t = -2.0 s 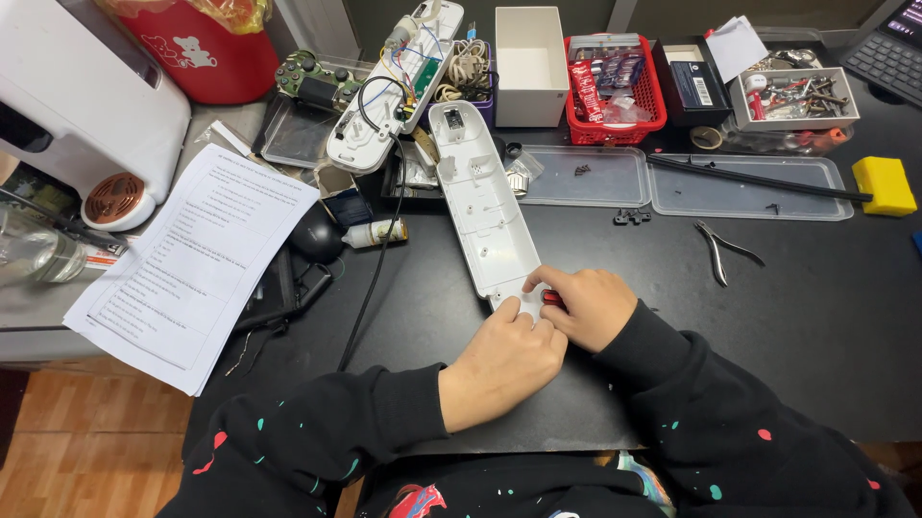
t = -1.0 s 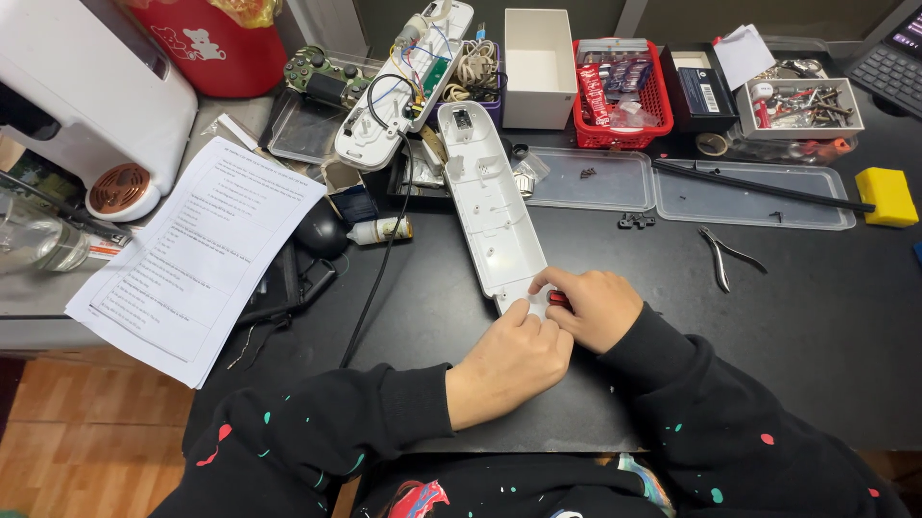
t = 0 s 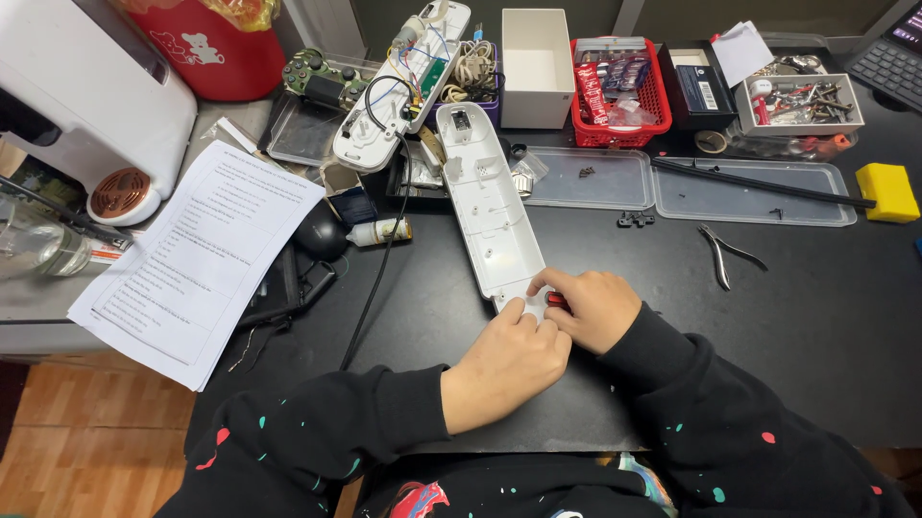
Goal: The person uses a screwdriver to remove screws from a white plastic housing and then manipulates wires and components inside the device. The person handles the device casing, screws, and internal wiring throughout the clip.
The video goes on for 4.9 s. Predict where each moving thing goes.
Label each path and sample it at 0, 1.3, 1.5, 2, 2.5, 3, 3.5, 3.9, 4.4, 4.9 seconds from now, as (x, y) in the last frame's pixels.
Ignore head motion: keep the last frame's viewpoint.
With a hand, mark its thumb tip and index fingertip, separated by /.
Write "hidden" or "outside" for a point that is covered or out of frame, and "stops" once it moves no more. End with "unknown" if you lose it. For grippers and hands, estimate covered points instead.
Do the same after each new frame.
red-handled screwdriver: (556, 299) (557, 301) (559, 301) (557, 298) (557, 302) (588, 312) (567, 303) (569, 317) (566, 320) (561, 328)
left hand: (532, 333)/(535, 358) (535, 331)/(536, 353) (531, 311)/(529, 314) (537, 309)/(530, 309) stops
right hand: (563, 307)/(537, 294) (558, 308)/(535, 296) (549, 303)/(540, 293) (556, 304)/(543, 290) (557, 314)/(542, 302) (572, 322)/(572, 326) (544, 316)/(549, 287) (543, 328)/(558, 304) (534, 328)/(548, 308) (533, 336)/(544, 314)

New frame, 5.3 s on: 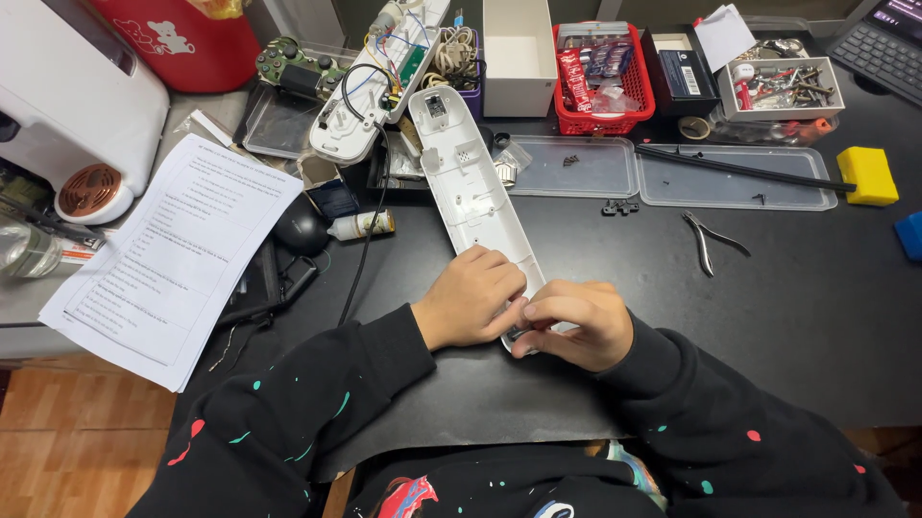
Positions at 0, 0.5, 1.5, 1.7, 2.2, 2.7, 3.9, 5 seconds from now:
right hand: (513, 339)/(522, 311) (525, 331)/(521, 321) (549, 329)/(532, 327) (545, 326)/(538, 330) (527, 344)/(519, 321) (525, 331)/(523, 313) (534, 334)/(541, 301) (557, 325)/(575, 314)

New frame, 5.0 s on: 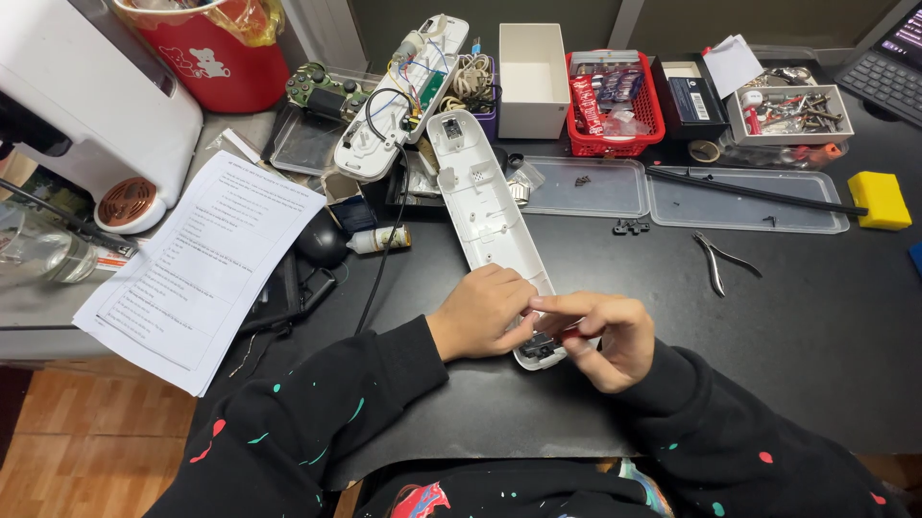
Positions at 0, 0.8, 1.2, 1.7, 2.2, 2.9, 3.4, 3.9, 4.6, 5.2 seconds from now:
red-handled screwdriver: (556, 325) (563, 324) (569, 322) (575, 325) (547, 346) (541, 355) stops
right hand: (568, 339)/(585, 329) (544, 355)/(571, 312) (548, 329)/(550, 313) (579, 328)/(552, 310) (537, 343)/(532, 334) (538, 349)/(546, 349) stops

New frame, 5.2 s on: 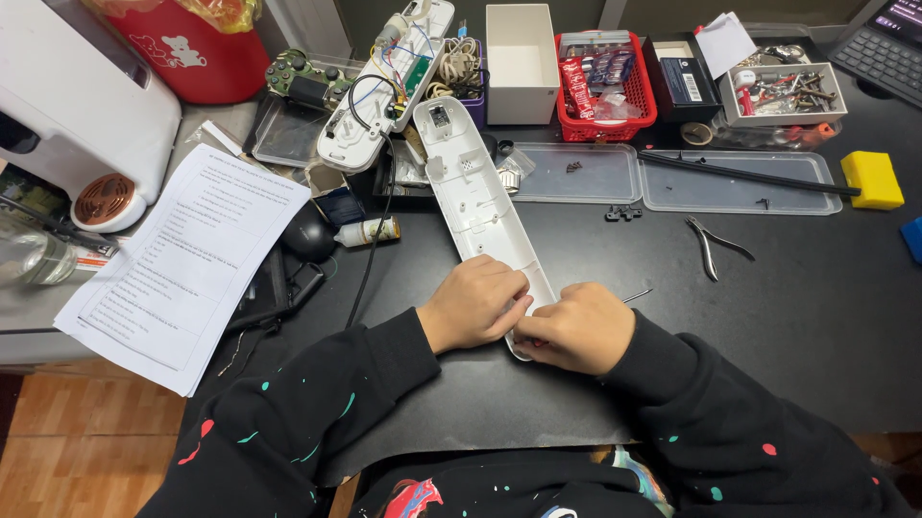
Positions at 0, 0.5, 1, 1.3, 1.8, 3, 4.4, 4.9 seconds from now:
red-handled screwdriver: (539, 342) (538, 343) (538, 347) (542, 344) (539, 344) (560, 291) stops
right hand: (528, 340)/(534, 338) (528, 339)/(537, 339) (537, 344)/(535, 343) (529, 346)/(536, 339) (529, 338)/(539, 337) (549, 287)/(546, 279) (546, 292)/(547, 289) (546, 288)/(548, 293)

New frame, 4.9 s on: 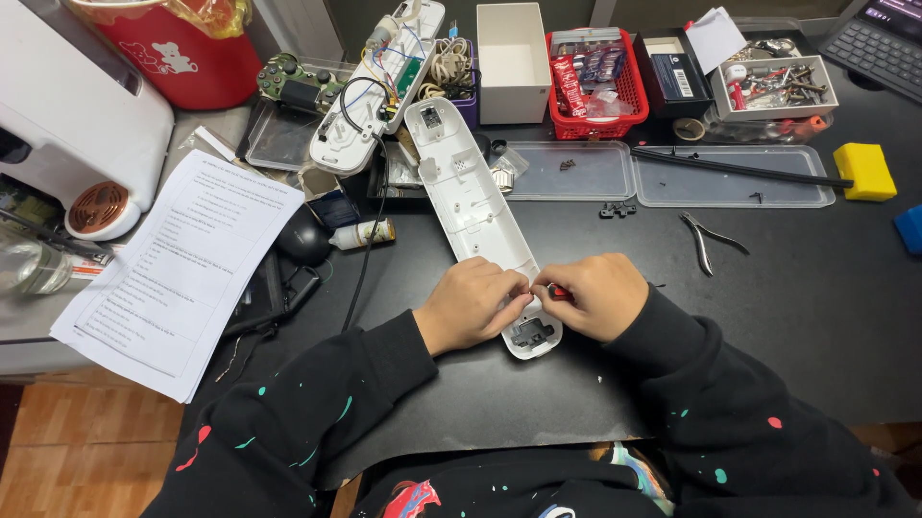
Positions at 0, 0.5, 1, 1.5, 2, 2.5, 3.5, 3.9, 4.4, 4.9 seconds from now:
red-handled screwdriver: (559, 292) (542, 344) (537, 345) (536, 348) (534, 348) (536, 346) (600, 243) (590, 262) (588, 258) (590, 271)
small black plastic bracket: (532, 332) hidden hidden hidden hidden hidden (563, 264) (551, 268) (557, 253) (561, 225)
right hand: (542, 287)/(543, 292) (516, 348)/(528, 336) (517, 357)/(519, 336) (520, 356)/(526, 338) (519, 357)/(532, 341) (517, 348)/(527, 335) (576, 239)/(579, 227) (571, 276)/(567, 261) (573, 261)/(568, 238) (553, 279)/(561, 229)

